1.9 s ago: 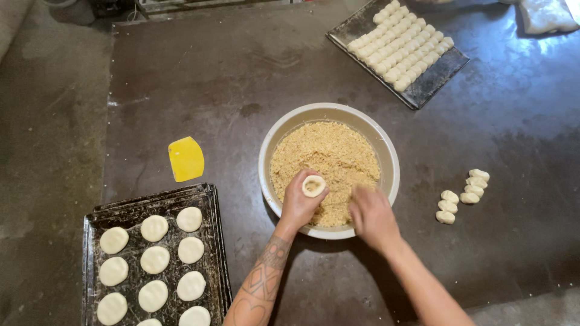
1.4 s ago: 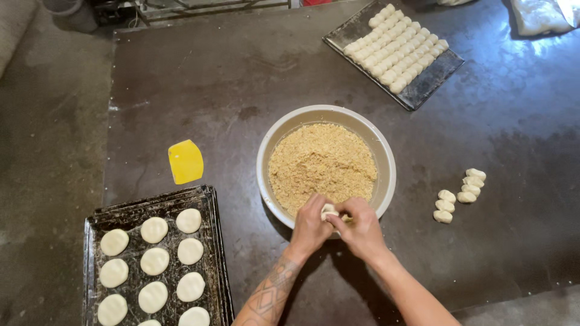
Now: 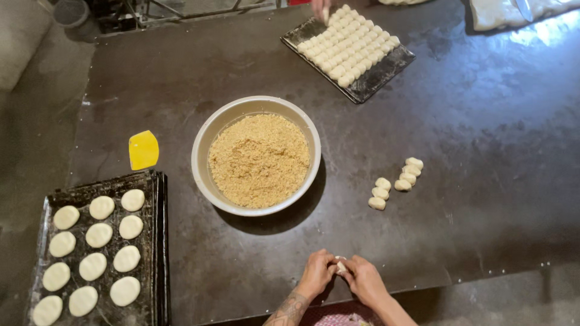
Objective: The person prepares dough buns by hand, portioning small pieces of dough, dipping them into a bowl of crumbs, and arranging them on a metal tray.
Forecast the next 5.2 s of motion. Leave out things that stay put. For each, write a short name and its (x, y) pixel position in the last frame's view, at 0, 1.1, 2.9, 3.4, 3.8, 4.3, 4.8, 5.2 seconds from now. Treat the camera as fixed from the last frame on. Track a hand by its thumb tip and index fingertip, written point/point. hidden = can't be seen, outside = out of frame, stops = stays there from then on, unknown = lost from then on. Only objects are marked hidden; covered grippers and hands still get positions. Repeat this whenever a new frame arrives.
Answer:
dough piece: (341, 265) (337, 292) hidden outside stops
dough piece: (377, 203) (377, 203) (377, 203) (340, 245) (333, 258) (264, 230) (230, 287) (225, 246)
left hand: (336, 265)/(336, 261) (336, 289)/(331, 279) unknown
right hand: (341, 273)/(340, 262) (337, 253)/(336, 235) (354, 236)/(355, 223) (353, 243)/(349, 239) (341, 259)/(334, 246) (262, 254)/(240, 228) (269, 150)/(266, 145) (275, 159)/(275, 156)

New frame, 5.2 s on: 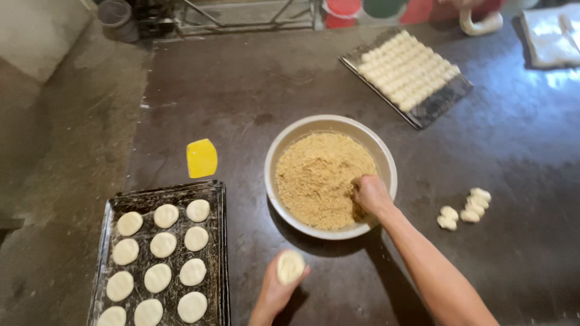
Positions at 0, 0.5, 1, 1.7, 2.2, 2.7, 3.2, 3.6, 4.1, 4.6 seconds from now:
dough piece: (290, 267) (340, 171) (337, 174) (285, 207) (321, 228) (363, 295) (419, 302) (414, 299) (404, 316) outside
left hand: (309, 271)/(298, 263) (351, 179)/(344, 169) (344, 186)/(345, 172) (303, 207)/(296, 197) (333, 230)/(334, 222) (376, 282)/(382, 302) (425, 311)/(421, 301) (415, 298)/(418, 296) (385, 306)/(381, 292) outside
right hand: (356, 184)/(355, 180) (356, 165)/(351, 163) (337, 177)/(333, 172) (358, 232)/(361, 215) (342, 227)/(339, 222) (409, 315)/(405, 288) (432, 312)/(427, 299) (429, 302)/(422, 294) (385, 285)/(383, 259) (423, 283)/(422, 268)

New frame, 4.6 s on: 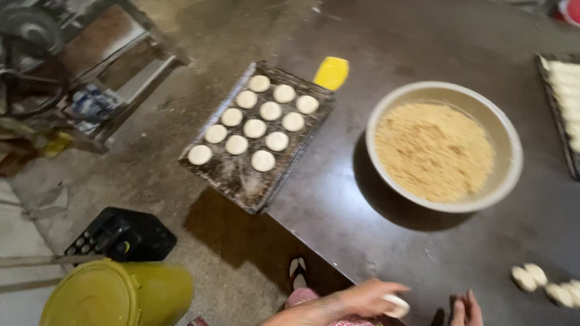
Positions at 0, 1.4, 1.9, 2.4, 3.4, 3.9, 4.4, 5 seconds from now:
dough piece: (395, 305) (224, 167) stops
dough piece: (524, 279) (524, 279) (519, 267) (462, 310) (306, 224) (377, 177) (471, 140) (441, 137)
left hand: (395, 303)/(397, 295) (267, 197)/(265, 189) (425, 285)/(428, 281) (488, 313)/(483, 307) (325, 228)/(318, 215) (395, 179)/(390, 174) (478, 139)/(481, 127) (458, 136)/(458, 126)
right hand: (461, 293)/(469, 284) (504, 275)/(536, 259) (540, 282)/(546, 279) (479, 319)/(478, 305) (448, 147)/(449, 140) (470, 147)/(471, 148) (474, 128)/(479, 122) (473, 134)/(470, 130)

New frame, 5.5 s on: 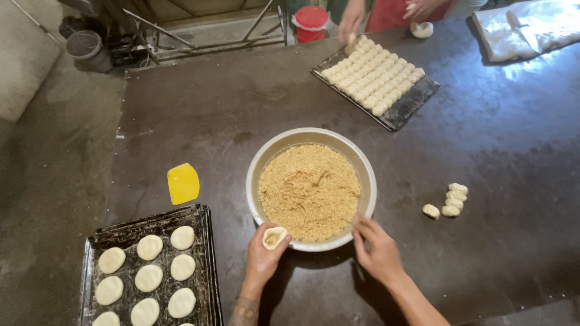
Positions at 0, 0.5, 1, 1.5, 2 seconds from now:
dough piece: (274, 237) (314, 278) (347, 307) (418, 318) (416, 313)
left hand: (290, 237)/(282, 231) (326, 283)/(318, 272) (359, 294)/(357, 313) (424, 313)/(400, 295) (408, 313)/(408, 311)
right hand: (356, 235)/(356, 225) (325, 283)/(326, 275) (357, 250)/(355, 227) (427, 323)/(415, 314) (419, 315)/(414, 310)

